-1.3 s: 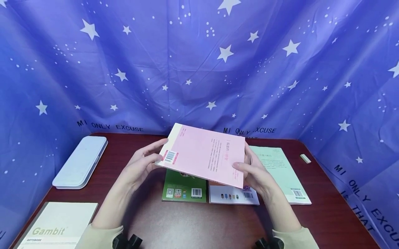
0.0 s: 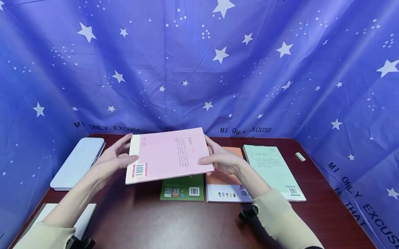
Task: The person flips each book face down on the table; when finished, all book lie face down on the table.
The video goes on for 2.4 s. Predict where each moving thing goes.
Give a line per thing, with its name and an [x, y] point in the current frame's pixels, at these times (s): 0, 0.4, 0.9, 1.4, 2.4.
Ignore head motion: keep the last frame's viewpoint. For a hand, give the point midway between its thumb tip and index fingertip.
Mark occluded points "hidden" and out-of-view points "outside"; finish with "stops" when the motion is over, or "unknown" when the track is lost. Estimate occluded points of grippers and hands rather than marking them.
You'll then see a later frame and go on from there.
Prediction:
pink book: [170, 156] [156, 159] [144, 164] [134, 167] [134, 170]
left hand: [137, 145] [122, 147] [115, 163] [108, 180] [107, 192]
right hand: [200, 146] [189, 144] [178, 144] [166, 142] [163, 142]

